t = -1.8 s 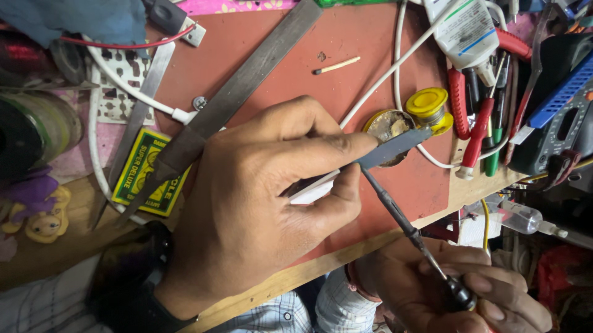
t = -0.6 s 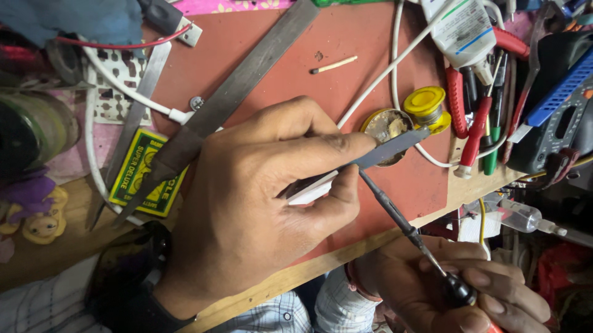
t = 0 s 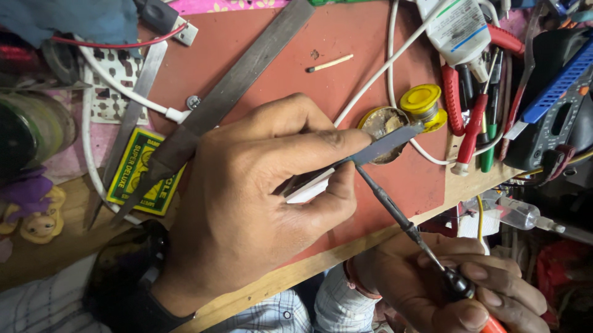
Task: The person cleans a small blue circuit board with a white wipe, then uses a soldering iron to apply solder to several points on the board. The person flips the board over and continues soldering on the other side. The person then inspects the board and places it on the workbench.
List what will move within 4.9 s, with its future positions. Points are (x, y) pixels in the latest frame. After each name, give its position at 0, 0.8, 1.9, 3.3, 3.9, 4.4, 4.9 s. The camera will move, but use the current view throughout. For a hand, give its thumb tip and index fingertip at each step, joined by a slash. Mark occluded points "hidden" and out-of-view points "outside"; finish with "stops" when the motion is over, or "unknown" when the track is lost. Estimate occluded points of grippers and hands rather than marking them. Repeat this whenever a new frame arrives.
soldering iron with orange and yellow handle: (454, 281) (500, 250) (528, 232) (535, 222) (479, 286) (463, 282) (460, 287)
left hand: (349, 170)/(369, 132) (349, 167)/(360, 131) (344, 169)/(355, 136) (343, 174)/(355, 138) (345, 171)/(362, 136) (346, 174)/(363, 143) (344, 173)/(362, 143)
right hand: (501, 303)/(487, 285) (535, 271)/(509, 257) (576, 253)/(550, 240) (578, 228)/(583, 248) (525, 311)/outside (488, 308)/(478, 290) (502, 316)/(484, 300)

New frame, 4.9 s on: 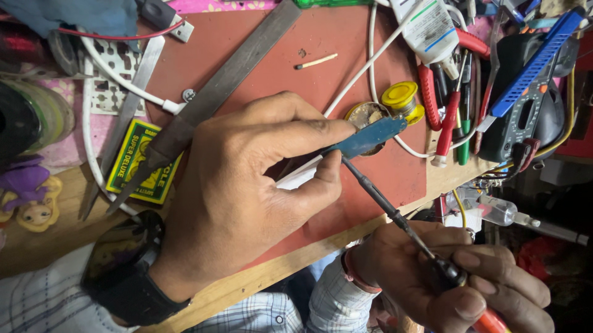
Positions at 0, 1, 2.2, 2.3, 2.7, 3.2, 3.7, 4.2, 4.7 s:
right hand: (484, 293)/(468, 283) (486, 300)/(463, 283) (480, 298)/(464, 276) (477, 305)/(465, 281) (476, 308)/(465, 282) (478, 304)/(468, 283) (480, 307)/(467, 288) (477, 298)/(454, 281) (479, 301)/(456, 284)

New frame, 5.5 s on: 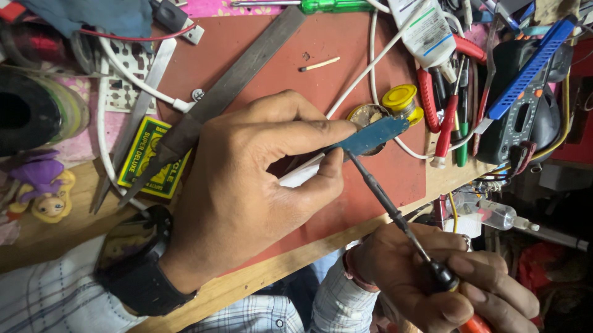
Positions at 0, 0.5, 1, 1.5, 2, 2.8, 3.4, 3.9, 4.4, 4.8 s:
right hand: (471, 297)/(456, 279) (472, 300)/(462, 282) (473, 306)/(459, 280) (475, 300)/(452, 284) (469, 294)/(454, 279) (463, 307)/(441, 289) (466, 312)/(445, 290) (464, 304)/(449, 282) (469, 264)/(463, 315) (473, 267)/(470, 317)

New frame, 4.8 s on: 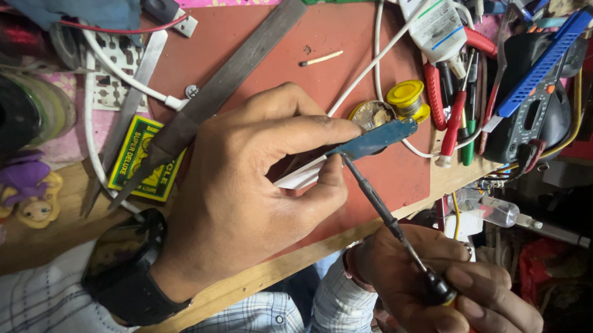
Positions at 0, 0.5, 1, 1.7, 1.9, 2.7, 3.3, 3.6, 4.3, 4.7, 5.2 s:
small blue circuit board with white panel: (359, 147) (359, 147) (359, 146) (360, 146) (360, 146) (363, 123) (363, 130) (363, 131) (367, 134) stops
soldering iron with orange and yellow handle: (438, 286) (440, 286) (441, 286) (437, 286) (437, 285) (472, 283) (434, 280) (432, 278) (432, 277) (437, 279) (438, 277)
left hand: (337, 162)/(353, 130) (337, 161)/(353, 129) (335, 162)/(351, 130) (338, 162)/(354, 132) (338, 162)/(355, 131) (341, 149)/(349, 119) (341, 147)/(339, 131) (341, 149)/(338, 137) (341, 152)/(348, 136) (339, 158)/(351, 137) (340, 155)/(346, 139)
right hand: (478, 269)/(475, 322) (469, 269)/(473, 310) (459, 280)/(455, 282) (465, 291)/(454, 287) (476, 286)/(472, 275) (455, 259)/(498, 310) (454, 312)/(451, 282) (460, 306)/(458, 277) (463, 324)/(463, 288) (470, 313)/(458, 278) (464, 304)/(453, 270)

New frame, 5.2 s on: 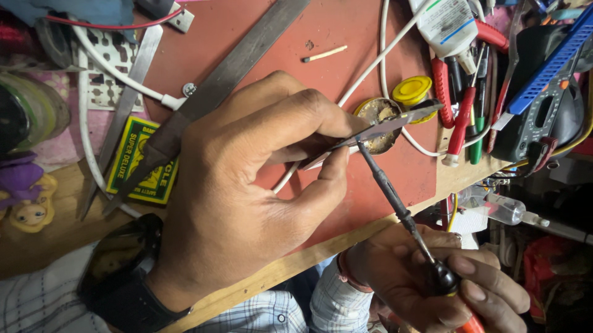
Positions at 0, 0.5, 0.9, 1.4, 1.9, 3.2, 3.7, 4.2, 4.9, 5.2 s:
left hand: (341, 153)/(348, 137) (341, 153)/(348, 137) (342, 154)/(344, 135) (340, 155)/(348, 135) (341, 153)/(348, 125) (342, 156)/(353, 124) (339, 156)/(353, 126) (340, 157)/(358, 130) (342, 159)/(362, 129) (344, 160)/(364, 130)
right hand: (469, 306)/(457, 269) (469, 311)/(455, 269) (464, 298)/(455, 272) (464, 321)/(458, 284) (467, 314)/(451, 276) (467, 289)/(469, 274) (474, 330)/(458, 297) (469, 325)/(460, 293) (473, 326)/(456, 294) (474, 326)/(461, 287)

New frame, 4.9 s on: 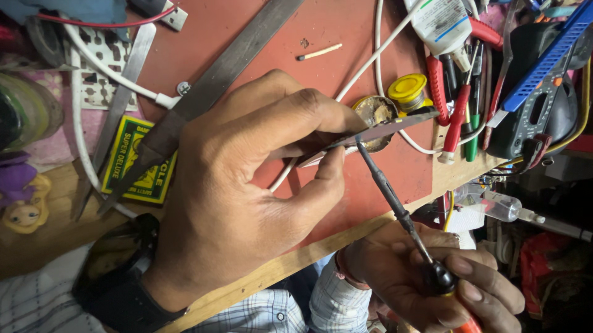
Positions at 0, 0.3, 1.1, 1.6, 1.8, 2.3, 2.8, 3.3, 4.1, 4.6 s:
small blue circuit board with white panel: (366, 136) (367, 137) (367, 146) (367, 147) (367, 140) (353, 149) stops
soldering iron with orange and yellow handle: (439, 277) (440, 278) (447, 282) (455, 286) (454, 285) (463, 281) (438, 272) (430, 269) stops
left hand: (337, 156)/(356, 125) (339, 157)/(359, 126) (340, 158)/(359, 131) (342, 155)/(361, 128) (340, 154)/(358, 126) (344, 157)/(341, 113) (334, 155)/(350, 128) (332, 151)/(350, 125) (331, 156)/(350, 131) (335, 158)/(349, 130)
right hand: (470, 321)/(453, 290) (470, 321)/(458, 283) outside/(460, 290) outside/(468, 287) outside/(478, 298) (497, 330)/(481, 285) (468, 234)/(483, 297) (463, 237)/(470, 300) (461, 261)/(470, 288) (465, 235)/(471, 299)

